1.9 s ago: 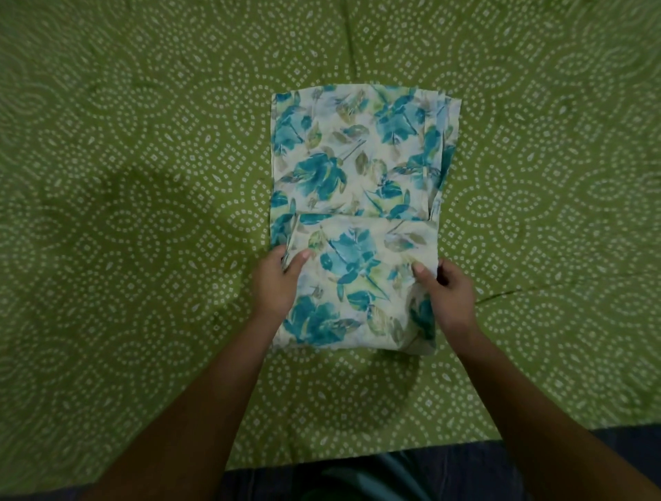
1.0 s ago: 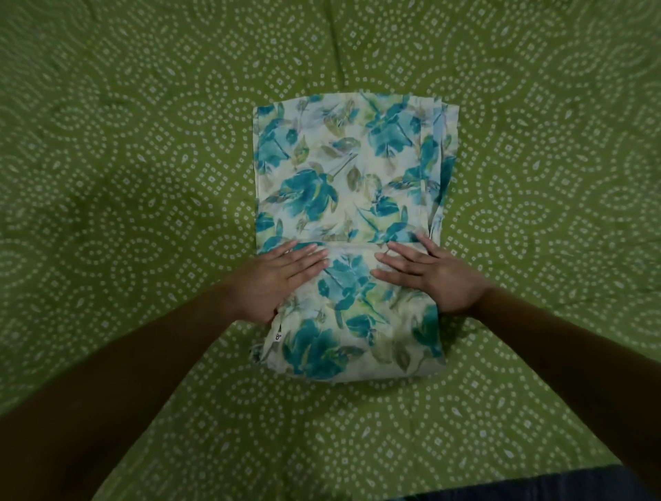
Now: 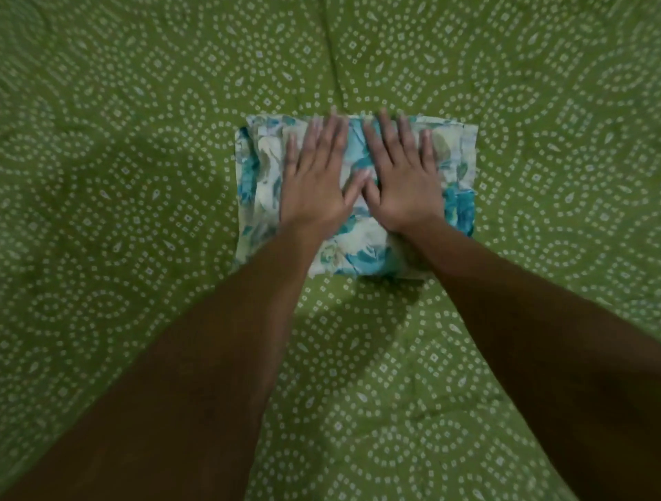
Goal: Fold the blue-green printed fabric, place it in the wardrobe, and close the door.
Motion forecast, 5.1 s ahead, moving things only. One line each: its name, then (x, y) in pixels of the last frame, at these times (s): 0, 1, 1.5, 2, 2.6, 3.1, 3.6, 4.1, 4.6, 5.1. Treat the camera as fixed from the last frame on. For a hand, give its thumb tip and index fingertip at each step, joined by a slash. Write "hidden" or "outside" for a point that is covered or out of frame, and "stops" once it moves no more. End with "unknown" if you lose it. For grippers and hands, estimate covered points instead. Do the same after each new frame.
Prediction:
blue-green floral fabric: (355, 196) (375, 194) hidden hidden hidden hidden hidden hidden hidden hidden
left hand: (357, 164)/(333, 120) (266, 132)/(265, 159) unknown
right hand: (368, 164)/(382, 120) (574, 136)/(540, 151) unknown

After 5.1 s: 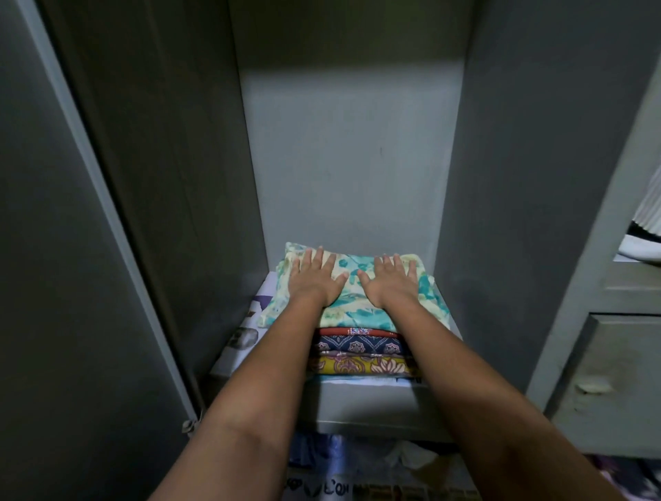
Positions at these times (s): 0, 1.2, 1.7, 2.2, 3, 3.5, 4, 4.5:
blue-green floral fabric: (354, 289) (382, 325) stops
left hand: (345, 271)/(330, 251) (314, 210)/(309, 213) outside/(346, 416) outside unknown
right hand: (362, 270)/(380, 256) (430, 224)/(435, 236) outside/(597, 411) outside unknown

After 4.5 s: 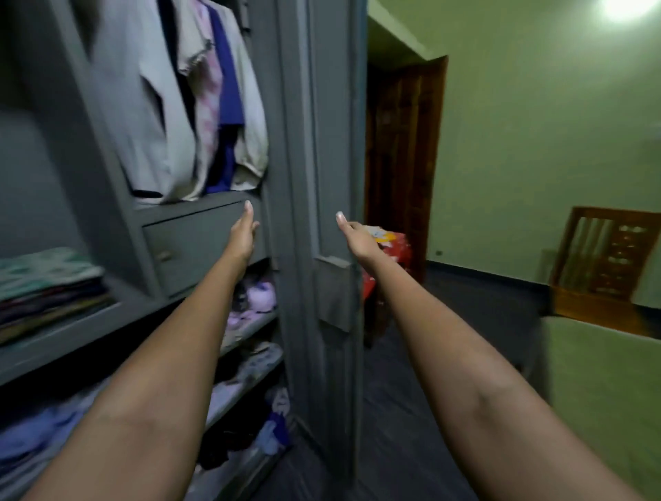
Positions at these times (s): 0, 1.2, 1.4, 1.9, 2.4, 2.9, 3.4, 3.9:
mirrored wardrobe door: outside outside outside outside outside outside (6, 244) (8, 268)
blue wardrobe door with wheel handle: (315, 227) (315, 227) (315, 227) (315, 227) (315, 227) (315, 227) (346, 193) (300, 197)
left hand: (242, 203)/(244, 210) (90, 280)/(17, 305) outside outside (124, 362)/(65, 325) (189, 293)/(150, 234) (199, 305)/(157, 254) (197, 303)/(152, 262)
right hand: (328, 215)/(330, 236) (208, 232)/(209, 242) (178, 247)/(178, 258) (161, 260)/(164, 268) (229, 254)/(238, 236) (309, 224)/(335, 199) (336, 207)/(363, 197) (285, 236)/(302, 205)

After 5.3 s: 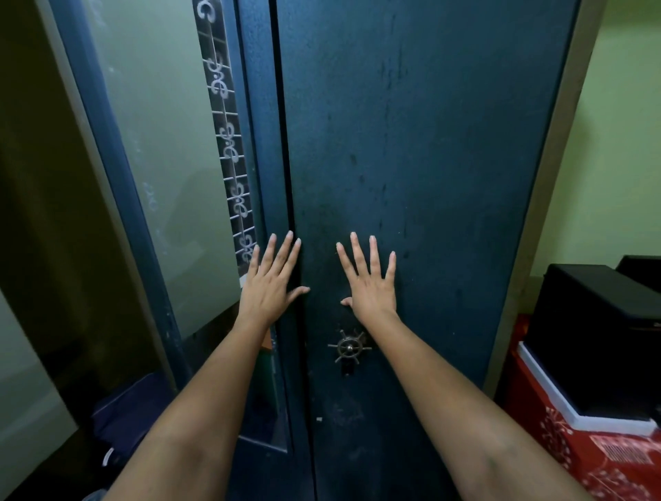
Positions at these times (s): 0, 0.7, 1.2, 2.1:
mirrored wardrobe door: (201, 227) (207, 219) (210, 218) (218, 230)
blue wardrobe door with wheel handle: (413, 227) (402, 223) (400, 224) (403, 243)
left hand: (310, 289)/(292, 239) (314, 282)/(300, 231) (325, 289)/(300, 228) (327, 310)/(305, 241)
right hand: (342, 300)/(347, 241) (348, 296)/(346, 236) (348, 293)/(345, 232) (336, 347)/(344, 329)

